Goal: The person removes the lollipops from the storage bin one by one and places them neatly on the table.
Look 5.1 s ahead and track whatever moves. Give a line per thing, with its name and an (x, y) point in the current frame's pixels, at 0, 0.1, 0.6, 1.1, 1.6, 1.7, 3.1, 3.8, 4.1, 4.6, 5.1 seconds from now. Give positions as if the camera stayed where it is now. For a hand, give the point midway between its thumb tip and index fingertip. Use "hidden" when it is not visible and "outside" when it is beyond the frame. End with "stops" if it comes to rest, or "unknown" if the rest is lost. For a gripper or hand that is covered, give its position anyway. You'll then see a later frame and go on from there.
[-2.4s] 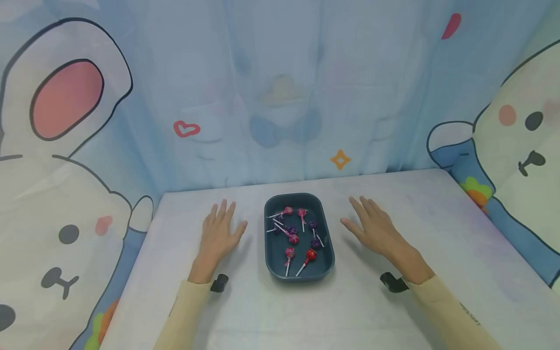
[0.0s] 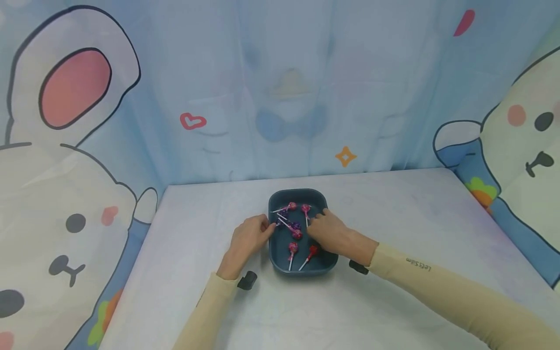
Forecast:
purple lollipop: hidden hidden (319, 213) (341, 206) (356, 212) (359, 214) hidden (358, 217) stops
right hand: (330, 235) (329, 234) (333, 216) (354, 210) (369, 212) (372, 214) (331, 204) (299, 220) (297, 219) (297, 220) (301, 213)

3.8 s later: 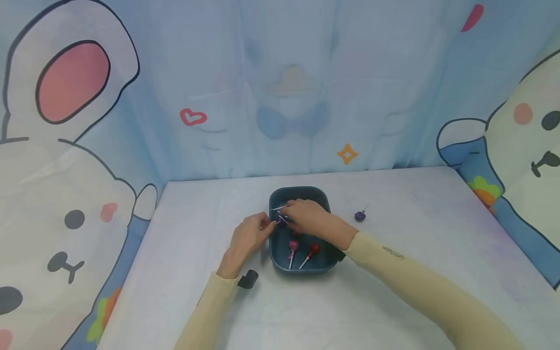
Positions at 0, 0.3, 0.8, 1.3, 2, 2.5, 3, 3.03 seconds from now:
purple lollipop: hidden hidden hidden (286, 210) (308, 195) (338, 186) (352, 196) (352, 196)
right hand: (300, 219) (297, 218) (298, 218) (302, 211) (321, 198) (350, 191) (364, 198) (364, 198)

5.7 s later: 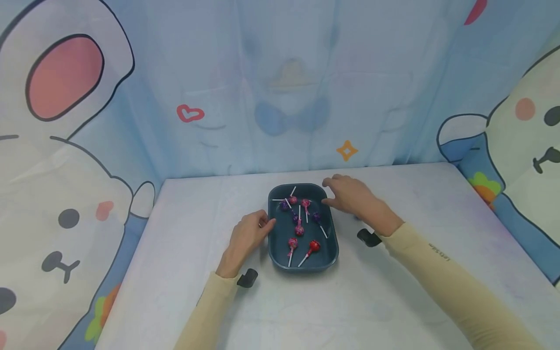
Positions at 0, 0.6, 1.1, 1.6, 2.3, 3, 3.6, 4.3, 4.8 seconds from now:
pink lollipop: (299, 229) (299, 229) (299, 229) (296, 229) (296, 225) (307, 211) (331, 197) (367, 189) (376, 199)
right hand: (338, 194) (320, 208) (315, 224) (314, 231) (313, 227) (324, 213) (346, 202) (381, 194) (391, 202)

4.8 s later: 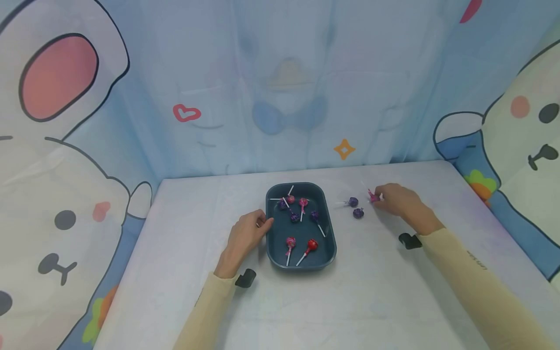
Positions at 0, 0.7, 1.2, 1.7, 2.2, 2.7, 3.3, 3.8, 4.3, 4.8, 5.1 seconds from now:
purple lollipop: (294, 217) (294, 217) (294, 217) (294, 217) (294, 217) (294, 217) (294, 217) (294, 214) (294, 210) (294, 207) (298, 203)
right hand: (388, 201) (387, 200) (380, 188) (361, 182) (340, 183) (323, 195) (310, 207) (307, 213) (306, 217) (307, 210) (313, 207)

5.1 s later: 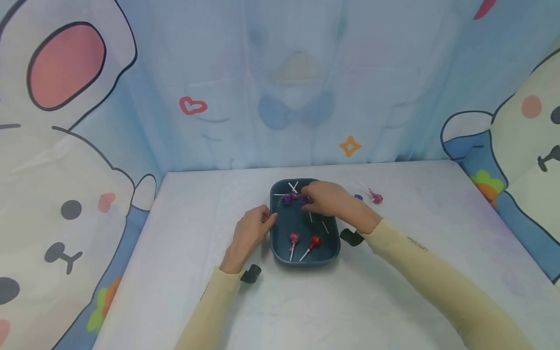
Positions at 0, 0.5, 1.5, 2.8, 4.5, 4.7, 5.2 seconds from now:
purple lollipop: (303, 199) (317, 195) (359, 188) (388, 210) stops
right hand: (318, 204) (331, 200) (372, 193) (399, 215) (379, 198) (373, 197) (351, 196)

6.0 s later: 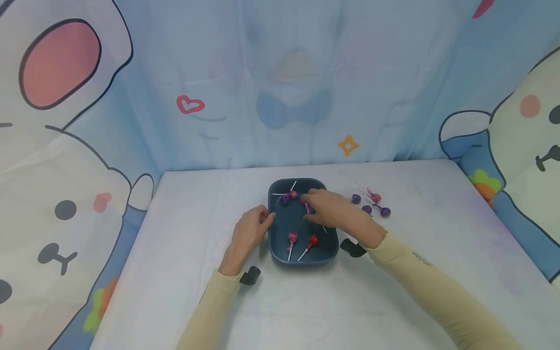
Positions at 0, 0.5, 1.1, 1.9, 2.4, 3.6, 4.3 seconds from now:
pink lollipop: (292, 240) (292, 240) (292, 241) (290, 243) (294, 236) (314, 219) (332, 211)
right hand: (318, 209) (309, 229) (305, 236) (306, 238) (309, 233) (330, 219) (347, 212)

